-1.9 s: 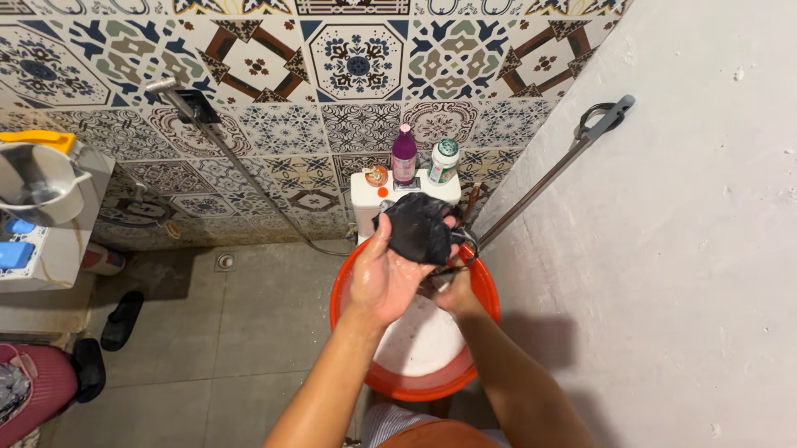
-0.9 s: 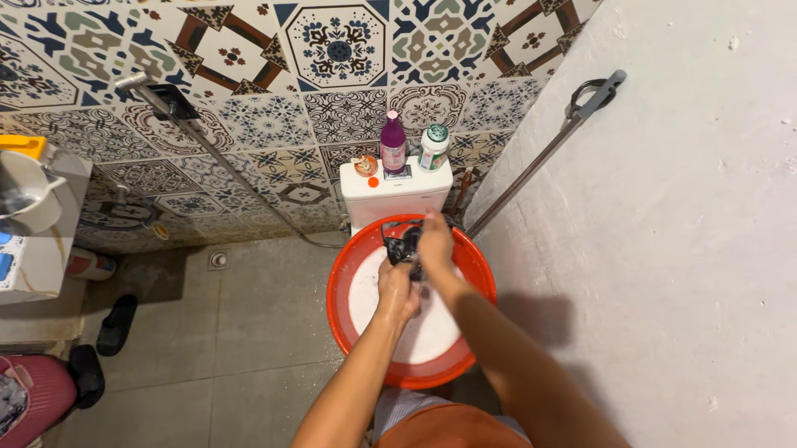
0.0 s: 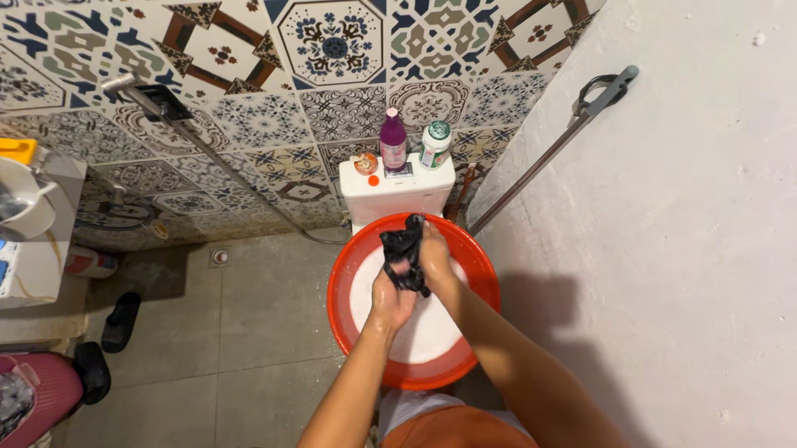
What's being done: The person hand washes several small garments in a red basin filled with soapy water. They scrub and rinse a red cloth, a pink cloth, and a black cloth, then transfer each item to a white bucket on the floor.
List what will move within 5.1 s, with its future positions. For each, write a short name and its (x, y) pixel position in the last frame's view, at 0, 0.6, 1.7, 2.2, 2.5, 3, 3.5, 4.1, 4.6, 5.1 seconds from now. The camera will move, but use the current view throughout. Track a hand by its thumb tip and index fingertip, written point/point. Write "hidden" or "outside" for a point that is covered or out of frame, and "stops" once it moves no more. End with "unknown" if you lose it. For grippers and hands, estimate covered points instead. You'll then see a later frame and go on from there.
black garment with straps: (405, 255) (394, 250) (402, 264) (401, 278) (409, 281) (405, 259) (410, 248) (425, 256) (450, 239) (433, 217)
left hand: (401, 263)/(412, 245) (375, 255)/(376, 240) (372, 246)/(389, 241) (395, 274)/(404, 281) (405, 263)/(412, 272) (381, 258)/(387, 249) (388, 247)/(396, 257) (410, 235)/(403, 226) (453, 278)/(448, 241) (406, 214)/(419, 214)
right hand: (421, 229)/(418, 224) (410, 253)/(405, 238) (438, 249)/(421, 254) (402, 249)/(405, 264) (421, 245)/(423, 255) (415, 252)/(416, 232) (409, 232)/(410, 241) (450, 242)/(449, 239) (463, 194)/(463, 209) (487, 205)/(482, 215)

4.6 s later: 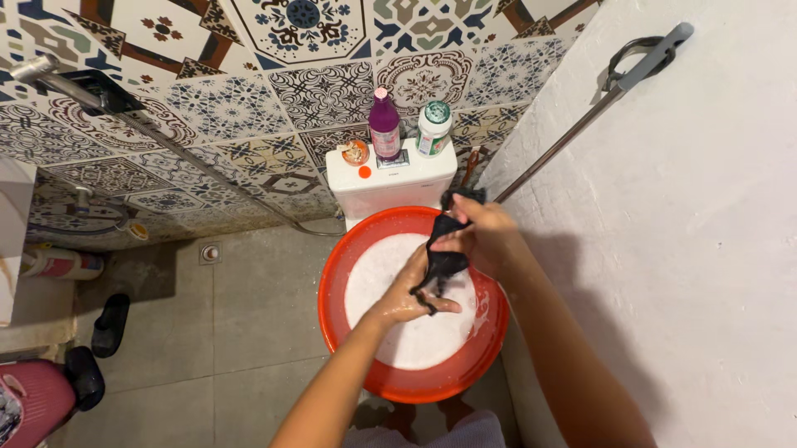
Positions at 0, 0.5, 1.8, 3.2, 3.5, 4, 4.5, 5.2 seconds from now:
black garment with straps: (446, 249) (424, 225) (389, 257) (389, 253) (417, 257) (416, 279) (396, 285) (390, 288)
left hand: (450, 293)/(444, 249) (394, 219)/(409, 218) (360, 227)/(377, 238) (356, 252)/(359, 250) (399, 235)/(418, 234) (405, 259)/(411, 263) (378, 289)/(357, 275) (389, 263)/(395, 266)
right hand: (459, 197)/(459, 215) (488, 211)/(483, 224) (397, 250)/(403, 243) (382, 216)/(396, 223) (365, 274)/(382, 282) (428, 231)/(430, 241) (423, 277)/(436, 265) (392, 264)/(397, 266)

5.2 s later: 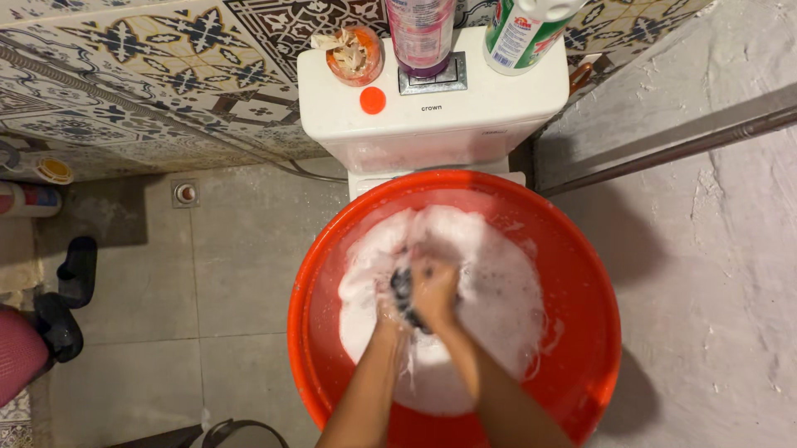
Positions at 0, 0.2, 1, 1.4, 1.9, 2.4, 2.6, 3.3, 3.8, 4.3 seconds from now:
black garment with straps: (407, 295) (401, 285) (416, 301) (427, 279) (405, 290) (456, 354) (442, 378) (412, 404) outside outside
white soap bar: hidden hidden hidden hidden hidden hidden hidden hidden (530, 319) (336, 322)
left hand: (407, 256)/(417, 258) (392, 248)/(402, 249) (410, 274)/(414, 275) (395, 269)/(409, 268) (395, 277)/(398, 268) (435, 335)/(428, 320) (387, 362)/(394, 337) outside (296, 413)/(305, 387) outside
right hand: (411, 259)/(419, 259) (404, 272)/(412, 270) (413, 264)/(413, 269) (449, 233)/(452, 229) (404, 292)/(417, 284) (492, 307)/(469, 311) (497, 347)/(455, 327) (522, 323)/(512, 304) (539, 336)/(510, 314) (312, 300)/(308, 290)

